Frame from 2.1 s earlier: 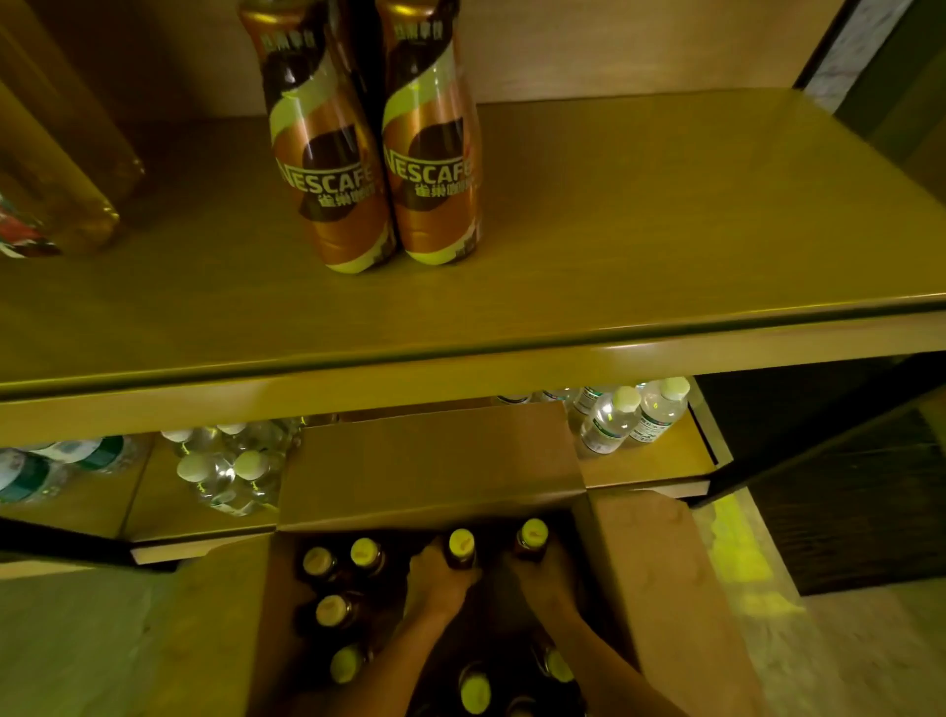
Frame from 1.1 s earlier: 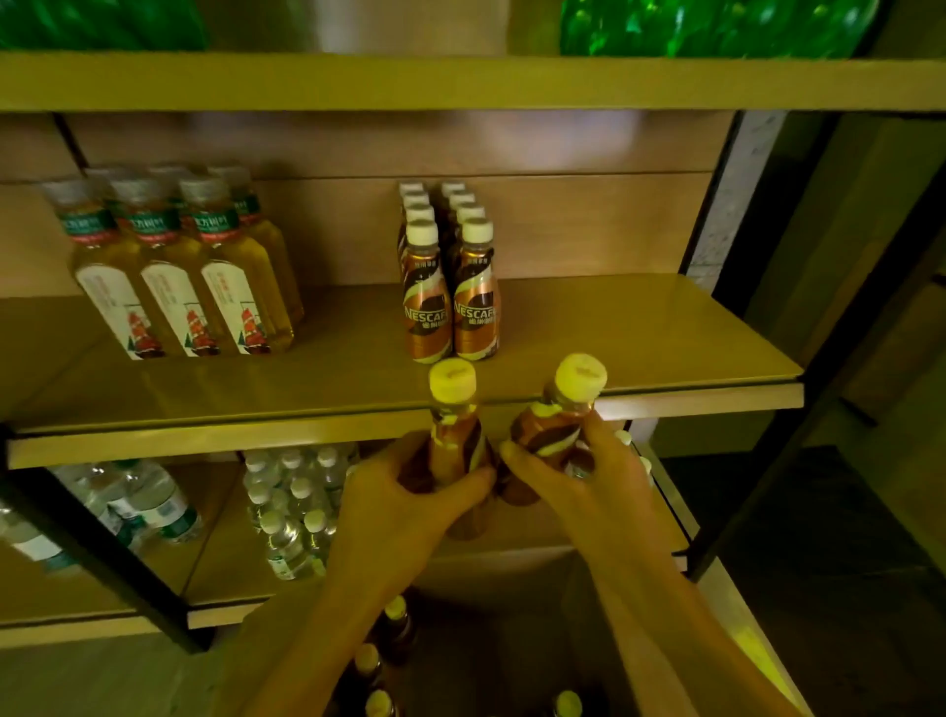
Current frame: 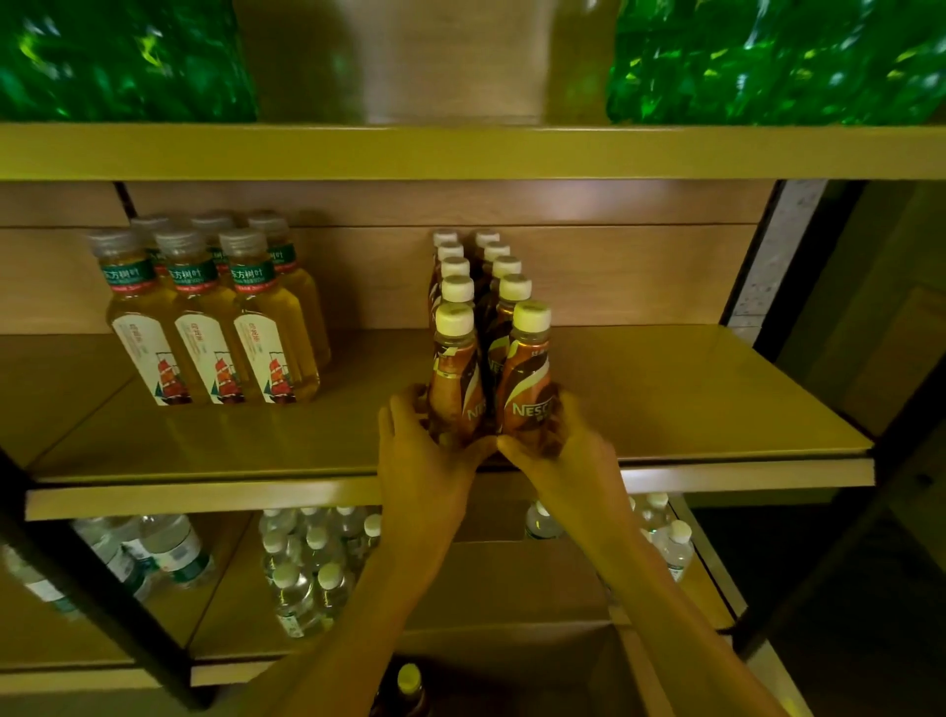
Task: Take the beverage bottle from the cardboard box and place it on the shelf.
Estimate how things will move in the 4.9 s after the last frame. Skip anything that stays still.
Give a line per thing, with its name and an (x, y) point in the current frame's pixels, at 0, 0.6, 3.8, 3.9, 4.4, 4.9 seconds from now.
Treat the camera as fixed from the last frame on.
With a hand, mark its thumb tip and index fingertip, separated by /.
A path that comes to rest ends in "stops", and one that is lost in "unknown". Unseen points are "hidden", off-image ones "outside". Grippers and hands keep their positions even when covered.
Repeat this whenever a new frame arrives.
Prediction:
Nescafe coffee bottle: hidden hidden outside outside (413, 660) (633, 464)
Nescafe coffee bottle: (411, 689) (411, 689) (421, 689) (428, 687) (499, 642) (698, 465)
left hand: (503, 440)/(434, 390) (457, 442)/(450, 390) outside outside (448, 679)/(429, 676) (653, 480)/(638, 445)
right hand: (495, 441)/(534, 390) (492, 436)/(546, 395) (420, 716)/(423, 712) (416, 709)/(424, 701) (471, 668)/(488, 664) (681, 476)/(670, 443)

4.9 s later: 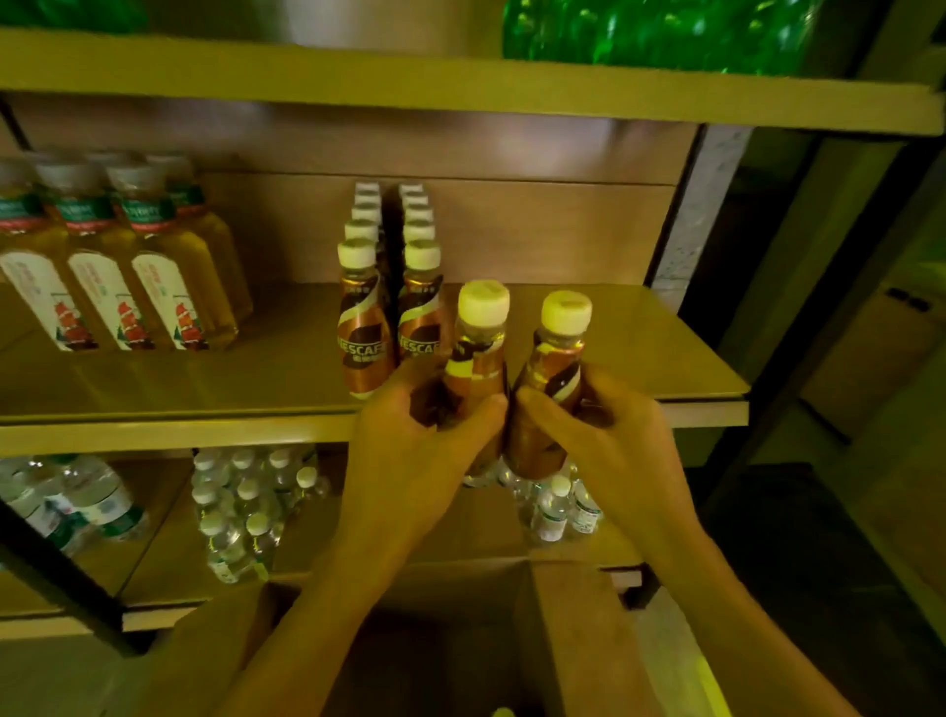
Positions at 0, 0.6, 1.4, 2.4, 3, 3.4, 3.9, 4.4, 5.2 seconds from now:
Nescafe coffee bottle: (476, 381) (520, 312) (510, 274) (491, 232) (487, 256) stops
Nescafe coffee bottle: (547, 387) (571, 320) (555, 276) (528, 234) (525, 257) stops
left hand: (503, 400)/(486, 366) (540, 324)/(522, 309) (523, 319)/(487, 290) (502, 272)/(474, 254) (563, 329)/(528, 319) (574, 440)/(538, 414) (458, 634)/(433, 608) outside/(394, 708) outside
right hand: (529, 397)/(535, 373) (552, 322)/(566, 309) (533, 325)/(554, 292) (515, 276)/(532, 252) (573, 321)/(584, 321) (583, 449)/(595, 425) (502, 622)/(513, 597) (486, 699)/(506, 683) outside/(515, 705)

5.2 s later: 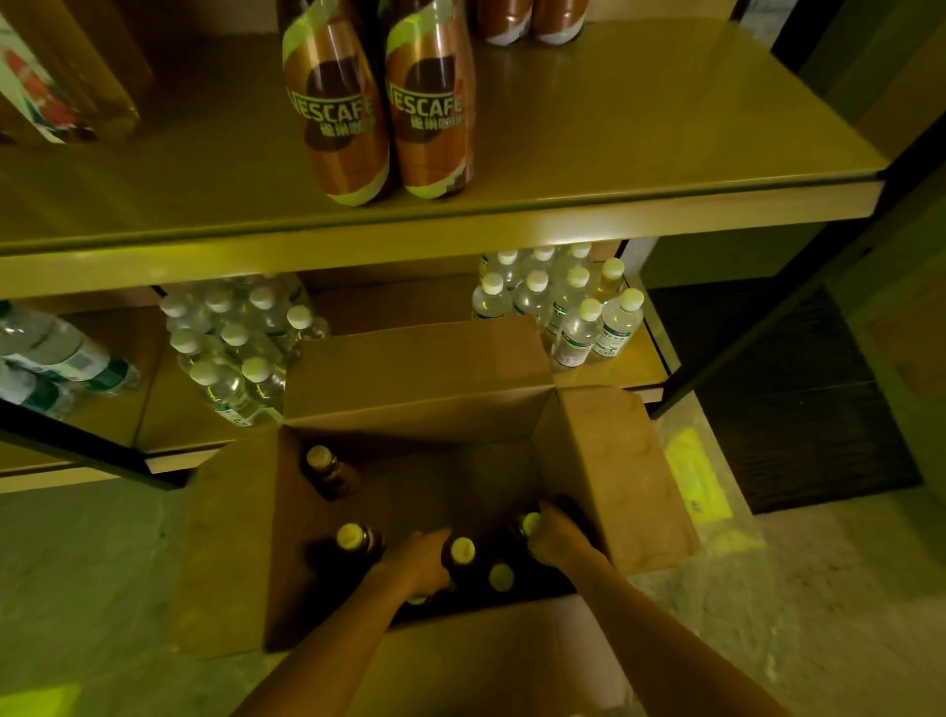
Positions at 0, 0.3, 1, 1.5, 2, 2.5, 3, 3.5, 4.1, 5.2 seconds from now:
Nescafe coffee bottle: (461, 554) (464, 554) (448, 489) (494, 330) outside (601, 2) (590, 25) (591, 19) outside outside
Nescafe coffee bottle: (529, 526) (523, 520) (519, 491) (635, 321) outside outside (695, 21) (690, 23) outside outside
left hand: (455, 584)/(455, 531) (465, 578)/(473, 515) (474, 518)/(454, 485) (538, 387)/(493, 315) (662, 57)/(628, 9) (639, 83)/(581, 9) (601, 132)/(555, 45) (611, 120)/(564, 32) (565, 84)/(535, 48) (566, 23)/outside
right hand: (531, 532)/(541, 507) (510, 539)/(517, 497) (498, 512)/(506, 485) (610, 341)/(597, 290) (695, 1)/outside (654, 34)/outside (624, 128)/(678, 46) (641, 120)/(694, 15) (603, 88)/(625, 23) (608, 52)/outside

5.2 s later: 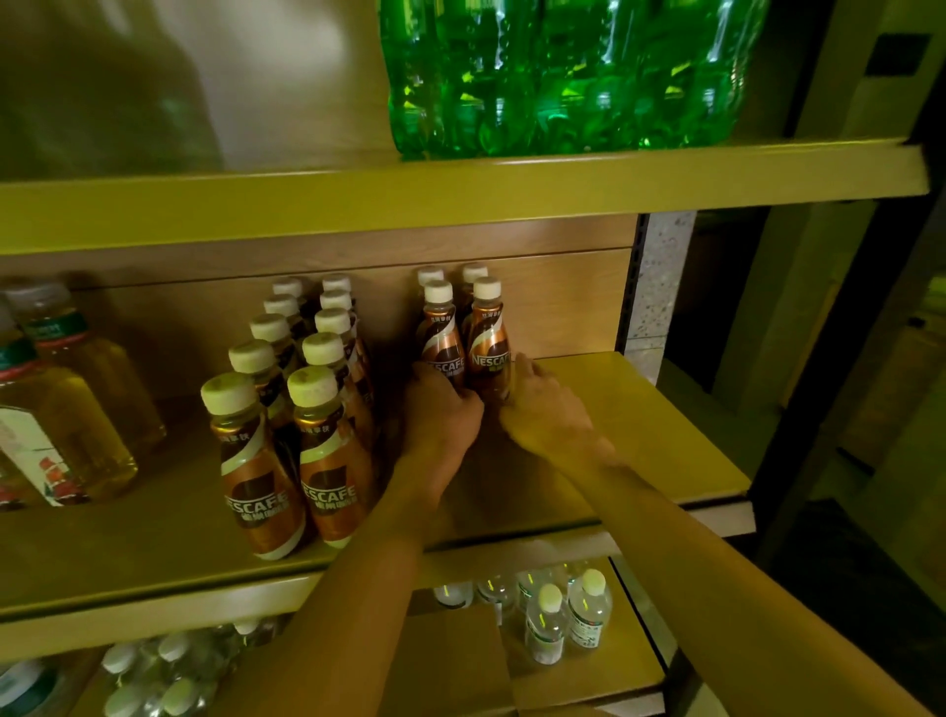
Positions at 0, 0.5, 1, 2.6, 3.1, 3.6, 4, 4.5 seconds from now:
Nescafe coffee bottle: outside outside outside outside outside outside outside (420, 600)
Nescafe coffee bottle: outside outside outside outside outside outside outside (518, 623)
left hand: (467, 392)/(438, 370) (515, 523)/(484, 483) outside/(455, 703) unknown
right hand: (503, 404)/(511, 368) (555, 506)/(574, 501) outside/(514, 700) unknown

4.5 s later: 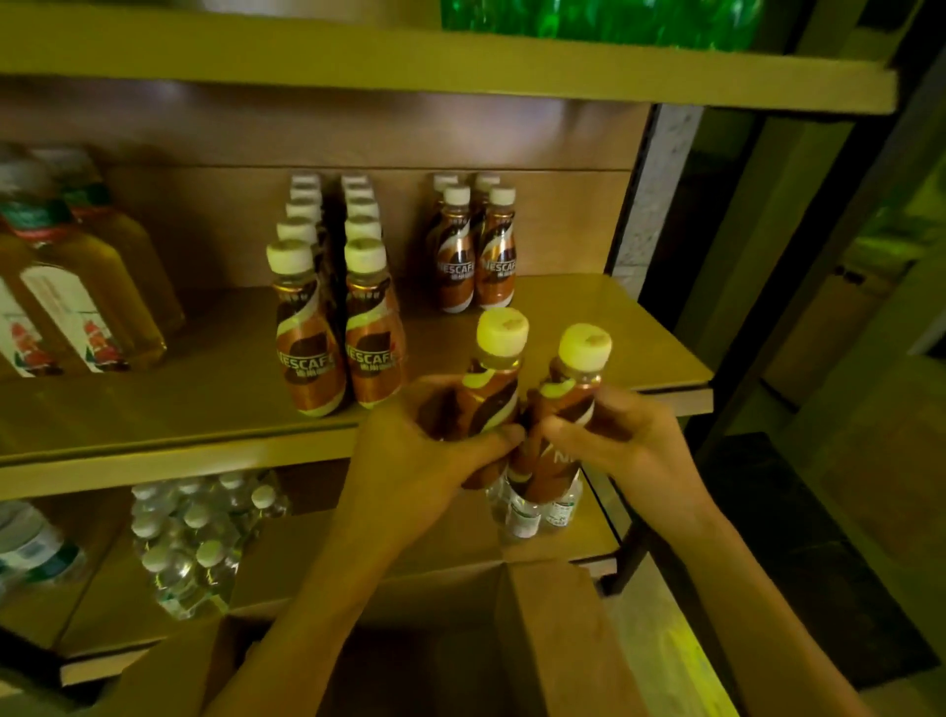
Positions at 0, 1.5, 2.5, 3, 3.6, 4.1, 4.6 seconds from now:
Nescafe coffee bottle: (486, 399) (478, 308) (462, 262) (460, 257) (461, 278) stops
Nescafe coffee bottle: (560, 414) (530, 313) (506, 263) (505, 261) (509, 269) stops
left hand: (515, 437)/(493, 389) (489, 369)/(467, 312) (480, 323)/(445, 273) (478, 315)/(450, 269) (498, 348)/(469, 323) (506, 500)/(479, 448) (384, 683)/(368, 637)
right hand: (550, 420)/(540, 398) (509, 368)/(544, 309) (494, 316)/(519, 277) (492, 313)/(520, 273) (516, 349)/(528, 320) (519, 488)/(540, 441) (415, 661)/(425, 616)

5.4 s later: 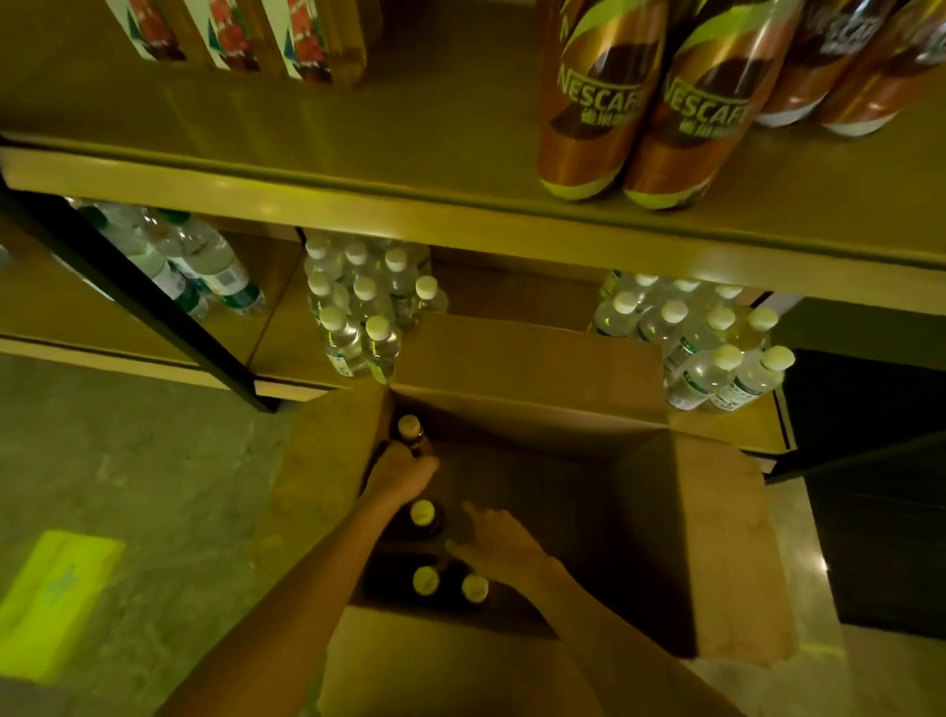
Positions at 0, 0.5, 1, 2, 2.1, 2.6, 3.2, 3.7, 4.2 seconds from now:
Nescafe coffee bottle: (412, 435) (412, 439) (413, 441) (881, 272) outside outside outside (901, 70) (869, 52)
Nescafe coffee bottle: (424, 516) (434, 520) (464, 506) outside outside outside outside outside outside
left hand: (434, 461)/(423, 466) (435, 429)/(408, 444) (434, 435)/(408, 450) (940, 316)/outside outside outside outside/(934, 53) (887, 174)/(882, 61) (841, 160)/(839, 52)
right hand: (445, 541)/(459, 503) (416, 520)/(415, 511) (452, 528)/(453, 488) outside outside outside outside (912, 192)/outside (892, 158)/outside

